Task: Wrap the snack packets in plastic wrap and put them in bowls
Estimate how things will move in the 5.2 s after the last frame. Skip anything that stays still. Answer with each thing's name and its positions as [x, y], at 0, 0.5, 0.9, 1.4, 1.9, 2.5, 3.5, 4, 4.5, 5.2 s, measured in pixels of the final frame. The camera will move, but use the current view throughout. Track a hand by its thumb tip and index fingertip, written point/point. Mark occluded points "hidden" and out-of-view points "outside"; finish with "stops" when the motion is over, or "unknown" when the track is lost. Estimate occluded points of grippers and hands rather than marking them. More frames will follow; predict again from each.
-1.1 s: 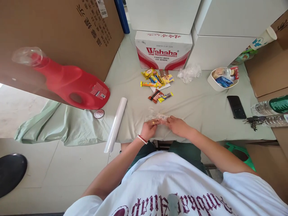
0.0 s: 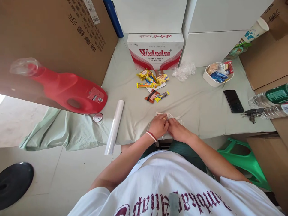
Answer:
small beige snack packet: [163, 118] [163, 118] [153, 117] [173, 104] [213, 69] [218, 67] [241, 67] [240, 52] hidden hidden
clear plastic wrap sheet: [164, 119] [167, 120] [153, 117] [173, 104] [213, 68] [218, 67] [241, 66] [240, 52] hidden hidden
white bowl of wrapped snacks: [218, 74] [218, 74] [218, 74] [218, 74] [218, 74] [219, 71] [238, 69] [236, 56] [238, 52] [238, 52]
translucent pink bowl: hidden hidden hidden [131, 45] [131, 45] [131, 45] [131, 45] [131, 45] [131, 45] [120, 52]
bunch of assorted snack packets: hidden hidden hidden [129, 40] [129, 40] [129, 40] [129, 40] [129, 40] [129, 40] [117, 49]
left hand: [166, 122]/[169, 120] [164, 126]/[169, 118] [151, 130]/[156, 129] [145, 126]/[148, 126] [145, 125]/[148, 125] stops
right hand: [168, 129]/[166, 129] [176, 120]/[175, 120] [152, 118]/[154, 117] [179, 103]/[175, 97] [214, 65]/[213, 61] [211, 78]/[212, 77] [231, 78]/[233, 79] [233, 64]/[234, 65] [223, 63]/[223, 65] [199, 114]/[198, 104]

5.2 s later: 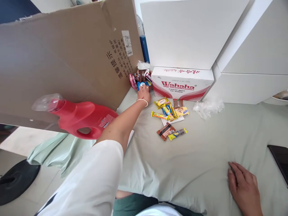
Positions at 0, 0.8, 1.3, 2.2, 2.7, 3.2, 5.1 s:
translucent pink bowl: [143, 82] [153, 127] [155, 134] [195, 120] [229, 156] outside [256, 117]
bunch of assorted snack packets: [141, 79] [150, 121] [152, 126] [184, 113] [184, 117] stops
white paper bowl: [144, 68] [144, 68] [144, 68] [144, 68] [144, 68] [144, 68] [143, 85]
crumpled wad of plastic wrap: [144, 64] [144, 64] [144, 64] [144, 64] [144, 64] [144, 64] [139, 80]
left hand: [149, 91]/[149, 88] [148, 140]/[151, 137] [146, 147]/[145, 145] [178, 120]/[175, 130] [186, 150]/[190, 158] [168, 161]/[171, 154] [139, 93]/[139, 92]
right hand: [228, 173]/[227, 158] [229, 170]/[227, 160] [230, 170]/[227, 161] [233, 171]/[227, 162] outside/[249, 166] [277, 149]/[270, 142] unknown

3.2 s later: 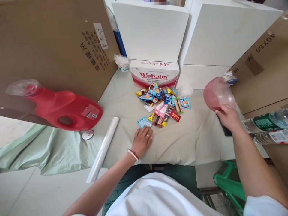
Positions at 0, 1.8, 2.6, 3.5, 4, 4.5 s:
translucent pink bowl: [219, 95] [207, 95] stops
white paper bowl: [123, 65] [123, 77] [167, 133] [166, 139] [165, 138] [164, 133]
crumpled wad of plastic wrap: [122, 60] [118, 72] [167, 135] [170, 138] [185, 82] [182, 88]
left hand: [151, 137]/[154, 132] [120, 84]/[120, 83] [159, 143]/[162, 144] [156, 142]/[160, 137] [155, 148]/[160, 145] [157, 143]/[160, 143]

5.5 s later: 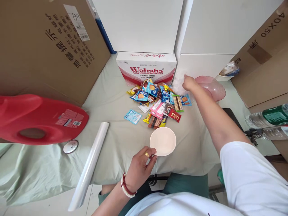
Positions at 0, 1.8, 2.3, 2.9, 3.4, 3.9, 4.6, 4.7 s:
white paper bowl: [163, 142] [219, 83] [220, 82] [222, 82] stops
left hand: [155, 155]/[157, 154] [127, 147]/[125, 132] [127, 146]/[124, 134] [127, 146]/[126, 135] stops

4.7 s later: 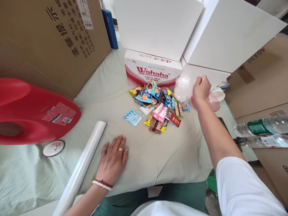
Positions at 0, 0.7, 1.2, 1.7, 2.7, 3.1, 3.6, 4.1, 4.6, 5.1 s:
clear plastic wrap sheet: [193, 84] [180, 149] [176, 178] [169, 180] [163, 159] [165, 160] [165, 165] [156, 150] [156, 154] [160, 158]
left hand: [127, 150]/[126, 138] [143, 158]/[144, 147] [165, 166]/[158, 158] [161, 158]/[151, 158] [145, 155]/[139, 151] [144, 166]/[155, 164] [155, 152]/[151, 152] [122, 158]/[120, 151] [143, 150]/[146, 140] [128, 165]/[132, 154]
right hand: [197, 79]/[194, 79] [185, 150]/[184, 150] [184, 169]/[182, 170] [180, 185]/[171, 171] [180, 148]/[179, 153] [178, 149]/[178, 155] [179, 151]/[180, 156] [171, 138]/[172, 134] [161, 161]/[157, 149] [192, 173]/[181, 171]

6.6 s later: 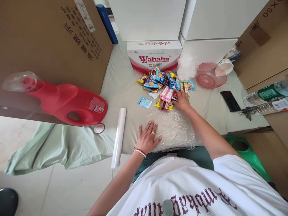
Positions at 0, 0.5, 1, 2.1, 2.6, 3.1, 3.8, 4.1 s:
brown and white snack packet: [175, 95] [187, 97] [166, 130] stops
red snack packet: hidden hidden hidden [192, 100] [192, 101] [172, 126] [170, 128] [170, 130]
left hand: [160, 137]/[158, 124] [160, 137]/[157, 124] [160, 137]/[157, 125] [162, 141]/[156, 123] [163, 141]/[155, 123] [163, 141]/[155, 123] [159, 140]/[154, 123] [152, 142]/[154, 127]
right hand: [174, 100]/[177, 91] [188, 97]/[187, 95] [169, 126]/[167, 121] [202, 89]/[201, 89] [189, 100]/[193, 99] [178, 128]/[170, 125] [170, 135]/[164, 126] [170, 138]/[166, 124]

